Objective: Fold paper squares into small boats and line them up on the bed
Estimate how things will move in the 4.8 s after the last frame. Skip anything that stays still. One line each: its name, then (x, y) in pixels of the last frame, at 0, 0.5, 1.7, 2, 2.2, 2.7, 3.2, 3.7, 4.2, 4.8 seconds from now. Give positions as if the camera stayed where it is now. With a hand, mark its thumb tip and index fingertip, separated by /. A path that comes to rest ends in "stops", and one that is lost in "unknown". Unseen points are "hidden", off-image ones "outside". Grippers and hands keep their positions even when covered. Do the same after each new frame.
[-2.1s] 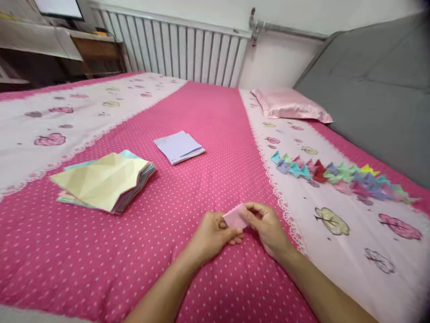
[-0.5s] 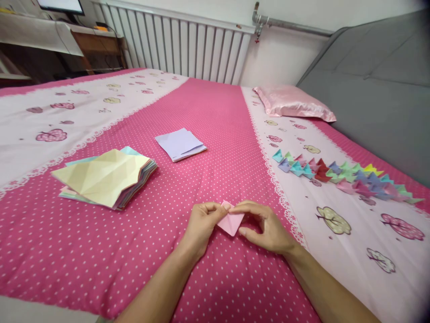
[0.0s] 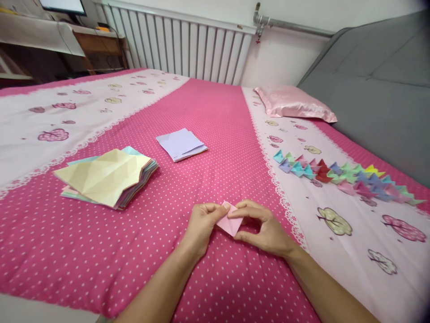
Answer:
pink origami paper boat: (230, 221) (235, 217) (236, 221) (233, 219) (233, 223) (232, 217) (238, 220) (240, 207) (241, 211) (238, 204)
left hand: (230, 205)/(230, 219) (237, 214)/(241, 218) (240, 213)/(240, 217) (235, 208)/(239, 215) (236, 211)/(238, 216) (232, 207)/(236, 212) (240, 214)/(237, 218) (236, 212)/(231, 210) (236, 215)/(239, 211) (237, 213)/(237, 212)
right hand: (235, 235)/(228, 218) (238, 218)/(235, 215) (239, 213)/(237, 208) (242, 214)/(234, 204) (241, 216)/(231, 209) (241, 213)/(239, 214) (245, 210)/(245, 216) (241, 213)/(241, 211) (249, 215)/(244, 212) (246, 214)/(244, 210)

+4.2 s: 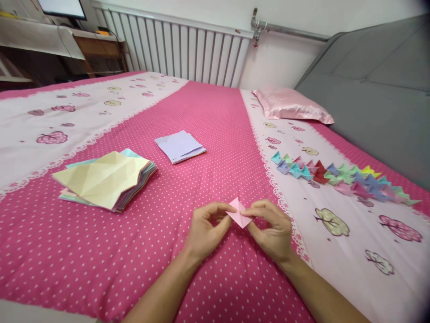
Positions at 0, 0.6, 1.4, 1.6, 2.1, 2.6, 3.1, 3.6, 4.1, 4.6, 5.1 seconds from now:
pink origami paper boat: (239, 213) (236, 206) (237, 209) (238, 211) (242, 218) (243, 223) (239, 215) (231, 214) (236, 220) (237, 214) (239, 212)
left hand: (234, 217)/(237, 213) (235, 215)/(235, 214) (235, 212)/(237, 205) (234, 212)/(238, 207) (239, 216)/(240, 210) (238, 216)/(241, 214) (242, 221)/(240, 205) (232, 215)/(240, 201) (234, 222)/(245, 206) (234, 220)/(234, 203) (242, 220)/(245, 209)
right hand: (247, 217)/(242, 213) (244, 215)/(242, 212) (242, 214)/(246, 210) (239, 213)/(238, 204) (241, 212)/(243, 217) (241, 211)/(245, 218) (241, 205)/(240, 213) (238, 209)/(231, 209) (236, 224)/(227, 218) (236, 219)/(229, 207) (237, 215)/(235, 217)

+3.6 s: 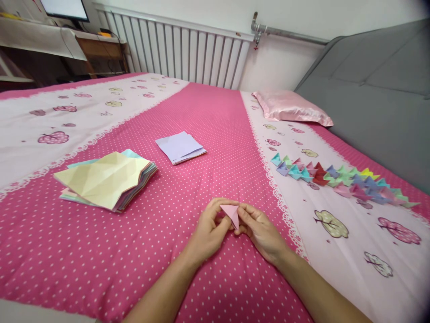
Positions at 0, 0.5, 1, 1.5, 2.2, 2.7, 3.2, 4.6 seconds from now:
left hand: (232, 216)/(240, 202) (234, 223)/(245, 207) (233, 221)/(234, 204) (242, 221)/(244, 210) (243, 224)/(243, 235) (233, 217)/(238, 209) (232, 216)/(236, 212) (216, 213)/(220, 213)
right hand: (237, 210)/(231, 210) (236, 225)/(227, 219) (236, 220)/(229, 208) (237, 216)/(235, 218) (243, 209)/(241, 214) (241, 216)/(237, 213) (241, 219)/(235, 215) (243, 214)/(232, 210)

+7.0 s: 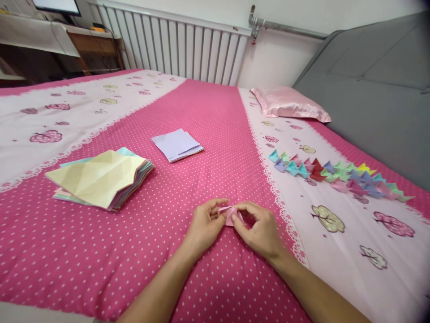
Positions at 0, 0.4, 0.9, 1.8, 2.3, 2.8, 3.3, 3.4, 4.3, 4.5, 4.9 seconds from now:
left hand: (231, 214)/(231, 203) (228, 219)/(227, 203) (226, 218)/(227, 203) (221, 212)/(229, 205) (224, 212)/(232, 205) (217, 213)/(225, 212) (218, 216)/(222, 215) (219, 216)/(222, 216) (219, 214)/(221, 214) (219, 214)/(223, 212) (204, 203)/(212, 195)
right hand: (235, 216)/(230, 211) (232, 216)/(231, 217) (231, 219)/(232, 224) (236, 215)/(231, 208) (233, 217)/(229, 215) (233, 218)/(226, 216) (231, 221)/(224, 217) (230, 223)/(224, 219) (230, 219)/(225, 217) (230, 220)/(226, 215) (235, 224)/(233, 207)

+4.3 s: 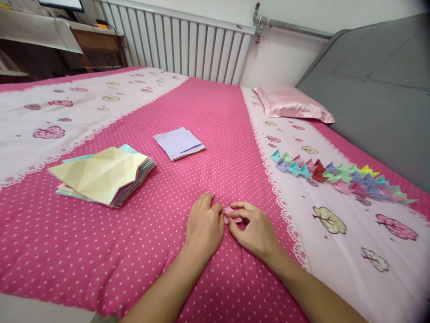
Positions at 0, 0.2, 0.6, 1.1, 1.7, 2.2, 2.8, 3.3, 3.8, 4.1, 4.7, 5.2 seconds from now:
pink origami paper boat: (230, 215) (232, 214) (229, 213) (224, 215) (225, 214) (218, 213) (333, 193) (334, 189) (326, 182) (328, 184) (326, 189) (326, 189)
left hand: (220, 213)/(222, 213) (220, 213)/(224, 211) (205, 201)/(214, 193) (208, 200)/(211, 194) (216, 225)/(223, 222) (202, 215)/(209, 213) (206, 209)/(209, 211) (208, 210)/(209, 212) (207, 209)/(210, 212) (208, 209)/(210, 212) (205, 216)/(213, 225) (192, 218)/(201, 221)
right hand: (231, 218)/(226, 216) (231, 219)/(227, 214) (236, 223)/(234, 206) (236, 227)/(231, 215) (240, 222)/(230, 221) (222, 232)/(220, 227) (353, 207)/(339, 201) (347, 203)/(349, 193) (338, 190)/(333, 186) (340, 191)/(342, 183) (275, 190)/(276, 185) (177, 163)/(177, 155)

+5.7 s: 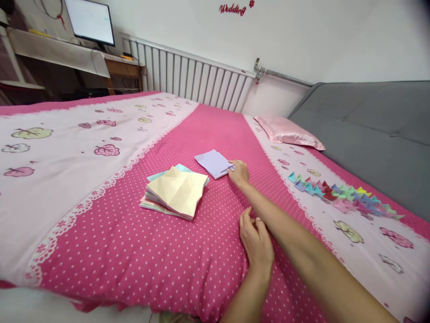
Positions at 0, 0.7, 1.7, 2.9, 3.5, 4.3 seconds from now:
lavender paper square: (214, 162) (211, 159) (268, 205) (256, 207) (257, 208) (269, 201)
left hand: (256, 221)/(252, 207) (251, 217)/(254, 212) (257, 217)/(255, 199) (273, 210)/(263, 196) (240, 195)/(231, 188) (271, 208)/(259, 199)
right hand: (230, 169)/(228, 161) (225, 158)/(221, 158) (263, 200)/(249, 185) (267, 199)/(265, 187) (280, 192)/(277, 184) (281, 206)/(271, 196)

